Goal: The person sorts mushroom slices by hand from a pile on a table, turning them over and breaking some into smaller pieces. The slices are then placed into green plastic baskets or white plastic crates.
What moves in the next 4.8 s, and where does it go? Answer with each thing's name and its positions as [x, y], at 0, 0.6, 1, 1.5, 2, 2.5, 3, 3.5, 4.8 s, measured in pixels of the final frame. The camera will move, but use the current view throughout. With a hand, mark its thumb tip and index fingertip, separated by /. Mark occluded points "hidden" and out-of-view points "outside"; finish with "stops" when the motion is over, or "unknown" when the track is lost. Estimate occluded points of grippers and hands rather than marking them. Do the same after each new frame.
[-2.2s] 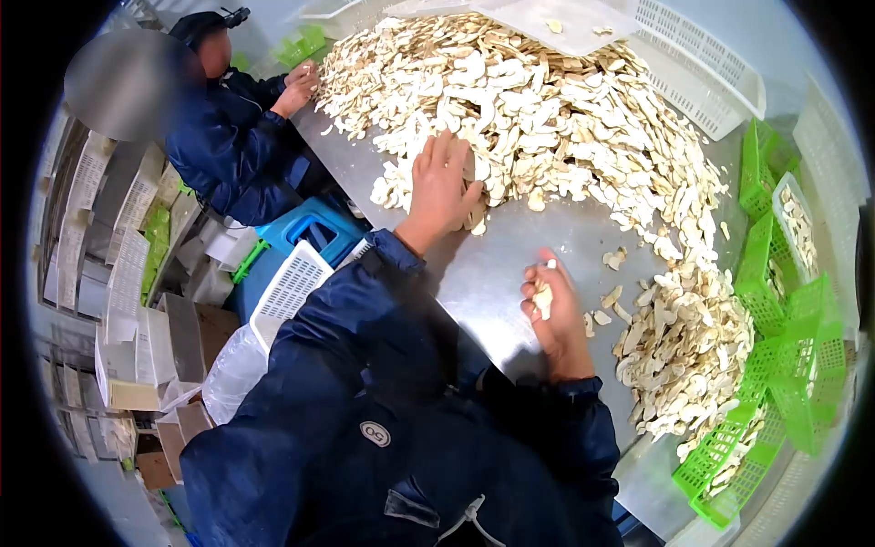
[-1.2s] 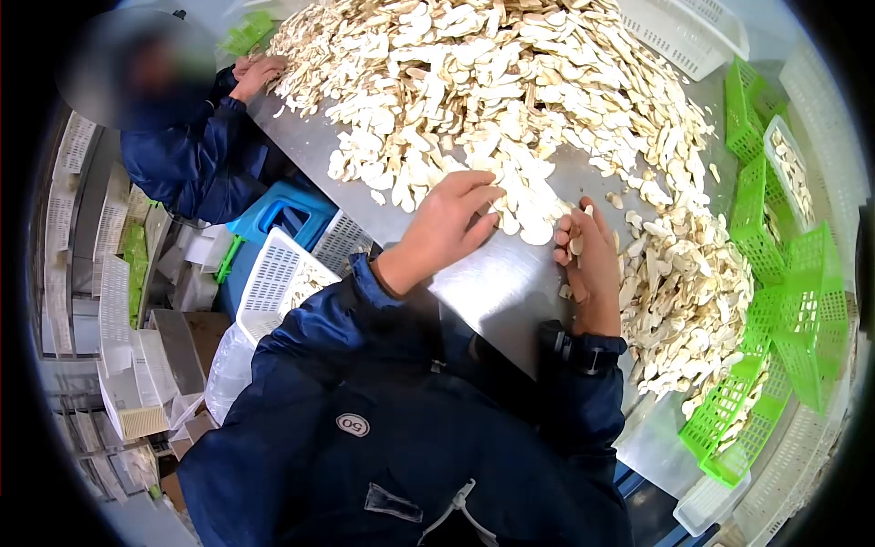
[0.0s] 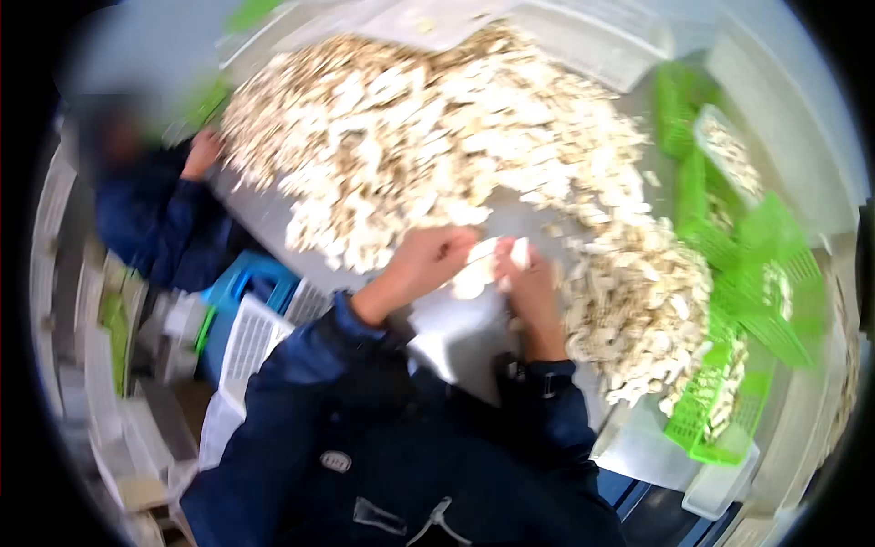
bunch of mushroom slices: hidden hidden [475, 280] [425, 330] [405, 320] [398, 325] [401, 345] [405, 324] [422, 305]
broad mushroom slice: hidden hidden hidden hidden hidden hidden hidden [438, 312] [468, 291]
left hand: [463, 255]/[470, 248] [423, 246]/[430, 233] [440, 262]/[477, 261] [412, 298]/[437, 306] [373, 294]/[412, 290] [369, 295]/[407, 296] [412, 322]/[424, 323] [428, 340]/[428, 340] [447, 314]/[447, 303]
right hand: [499, 249]/[496, 247] [580, 236]/[569, 233] [592, 202]/[576, 212] [494, 270]/[498, 256] [461, 307]/[469, 285] [475, 294]/[481, 274] [458, 310]/[465, 305] [464, 314]/[467, 280] [460, 303]/[463, 317]

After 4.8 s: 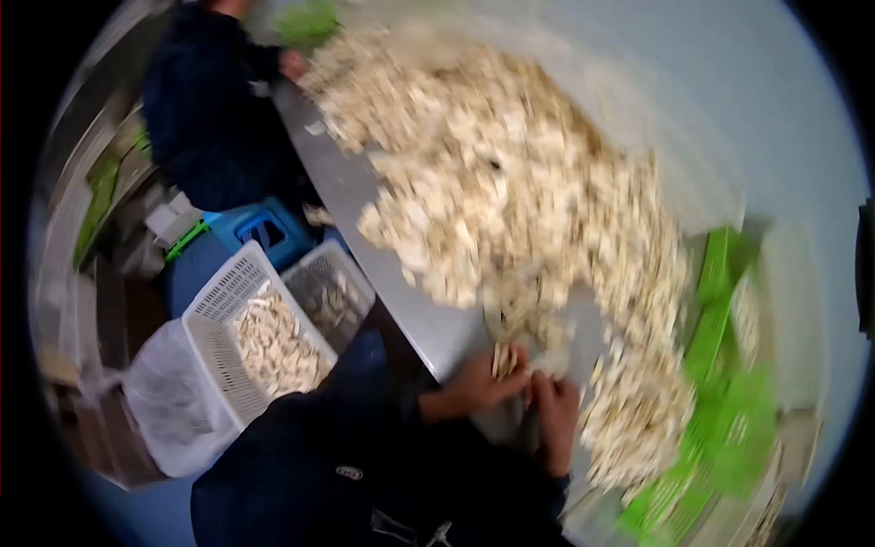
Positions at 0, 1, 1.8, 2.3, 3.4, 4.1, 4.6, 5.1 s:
broad mushroom slice: [550, 365] [552, 363] [553, 357] [556, 362] [510, 102] hidden hidden hidden
left hand: [525, 379]/[526, 368] [527, 377]/[530, 357] [525, 379]/[526, 365] [525, 362]/[527, 366] [520, 374]/[525, 377] [512, 363]/[519, 371] [514, 367]/[528, 356] [514, 370]/[529, 345]
right hand: [538, 373]/[531, 384] [540, 374]/[531, 379] [556, 371]/[543, 382] [565, 377]/[551, 390] [520, 118]/[519, 123] [604, 313]/[613, 300] [572, 355]/[581, 348] [558, 353]/[565, 345]

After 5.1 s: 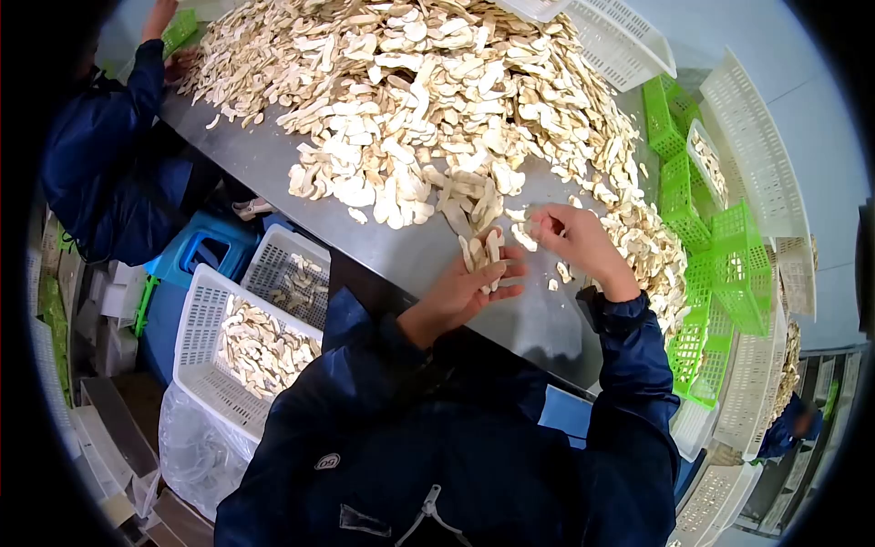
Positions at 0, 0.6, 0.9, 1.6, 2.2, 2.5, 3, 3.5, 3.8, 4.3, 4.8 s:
bunch of mushroom slices: [480, 257] [457, 258] [440, 255] [434, 255] [435, 256] [445, 259] [455, 259] [451, 259] [448, 259] [407, 252] [406, 253]
left hand: [500, 266]/[505, 234] [477, 260]/[483, 247] [451, 249]/[457, 241] [444, 247]/[453, 239] [444, 247]/[454, 239] [454, 251]/[469, 239] [468, 258]/[473, 225] [466, 258]/[467, 229] [463, 256]/[467, 231] [411, 239]/[417, 218] [413, 239]/[422, 219]
right hand: [537, 233]/[541, 223] [538, 248]/[545, 236] [545, 247]/[546, 234] [525, 231]/[517, 213] [520, 237]/[526, 228] [530, 241]/[536, 241] [526, 225]/[523, 222] [525, 237]/[525, 226] [536, 234]/[540, 229] [478, 236]/[489, 229] [516, 233]/[525, 233]

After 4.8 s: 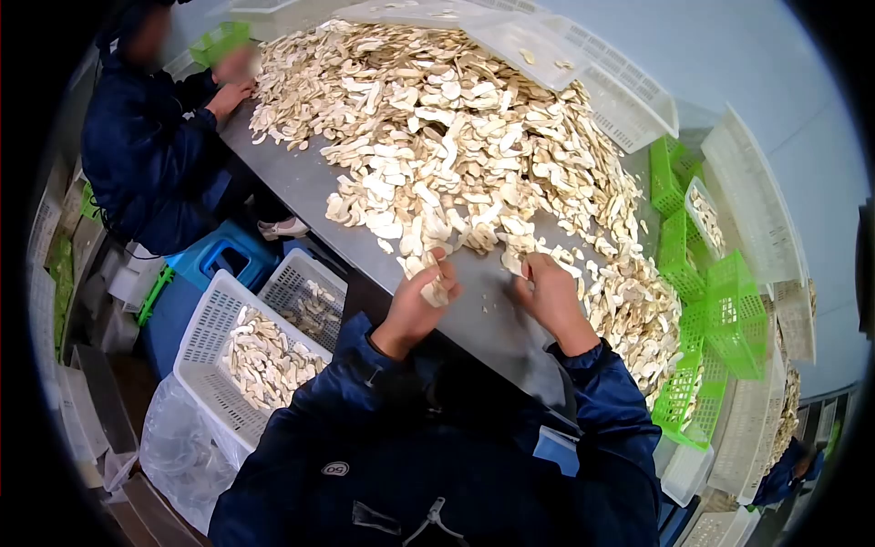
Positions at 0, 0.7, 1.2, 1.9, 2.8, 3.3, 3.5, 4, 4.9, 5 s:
bunch of mushroom slices: [427, 280] [432, 282] [436, 285] [436, 287] [437, 289] [439, 290] [438, 290] [482, 294] stops
oblong mushroom slice: [513, 263] [538, 273] [613, 285] [637, 317] [679, 297] [674, 296] [670, 298] [528, 284] hidden hidden
left hand: [434, 269]/[443, 253] [439, 268]/[446, 255] [440, 271]/[448, 256] [441, 273]/[447, 257] [442, 274]/[451, 259] [442, 275]/[451, 258] [441, 275]/[452, 258] [487, 284]/[498, 267] [489, 289]/[504, 274] [487, 286]/[502, 272]
right hand: [522, 273]/[530, 274] [548, 288]/[545, 281] [612, 299]/[615, 301] [650, 319]/[660, 315] [672, 312]/[667, 318] [666, 313]/[665, 319] [665, 312]/[657, 315] [543, 297]/[540, 298] [532, 257]/[539, 258] [533, 252]/[536, 251]

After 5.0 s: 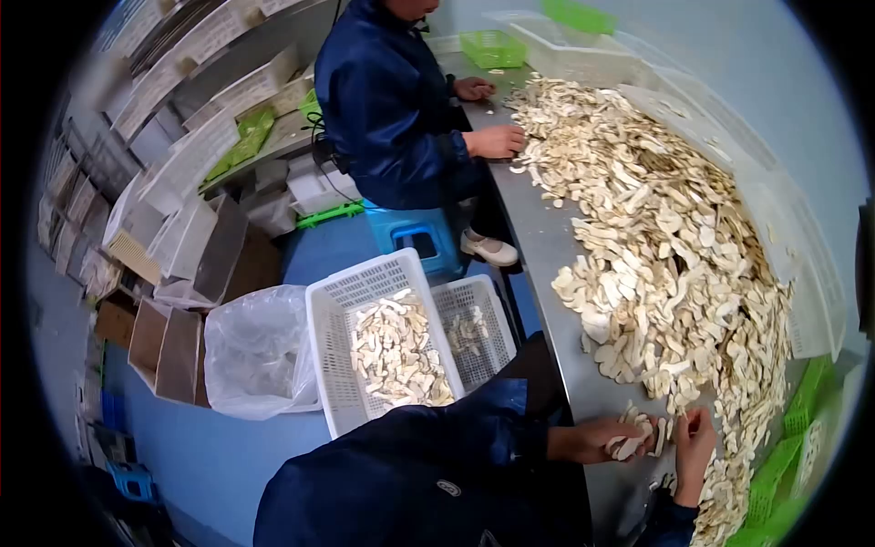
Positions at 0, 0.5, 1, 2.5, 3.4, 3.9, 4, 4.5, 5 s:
long narrow mushroom slice: [660, 436] [660, 436] [660, 436] [708, 474] outside hidden hidden hidden hidden
right hand: [686, 419]/[688, 419] [713, 435]/[717, 425] [674, 448]/[681, 447] [709, 483]/[701, 482] outside unknown

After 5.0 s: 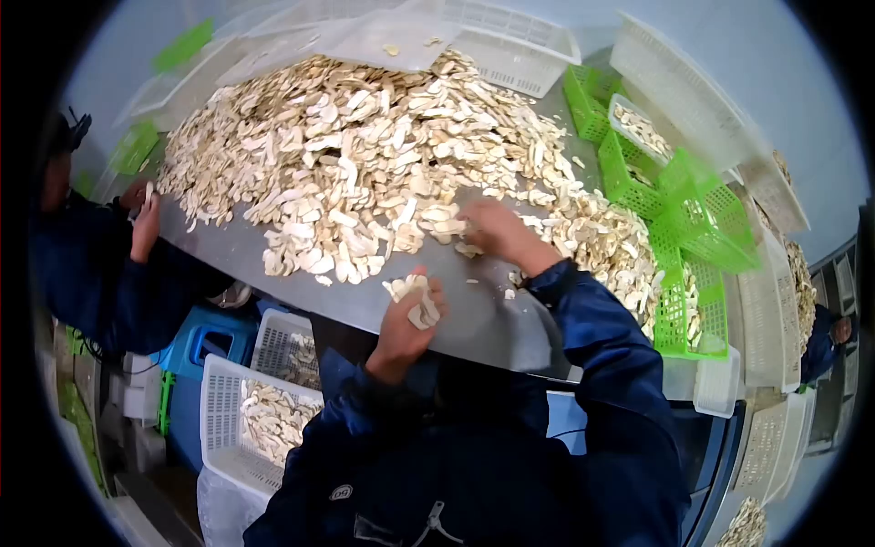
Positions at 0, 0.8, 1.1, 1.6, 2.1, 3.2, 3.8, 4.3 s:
bunch of mushroom slices: [414, 299] [421, 299] [421, 298] [420, 299] [427, 257] stops
short mushroom slice: hidden [492, 249] [488, 263] [471, 262] [466, 239] hidden hidden hidden
left hand: [420, 291]/[422, 268] [419, 286]/[429, 265] [419, 286]/[431, 266] [418, 290]/[427, 266] [442, 254]/[433, 234] [453, 258]/[454, 245] [452, 255]/[443, 242] [453, 257]/[444, 242]
right hand: [468, 232]/[462, 218] [502, 257]/[497, 231] [489, 283]/[492, 252] [477, 274]/[475, 246] [482, 238]/[477, 236] [466, 265]/[470, 270] stops

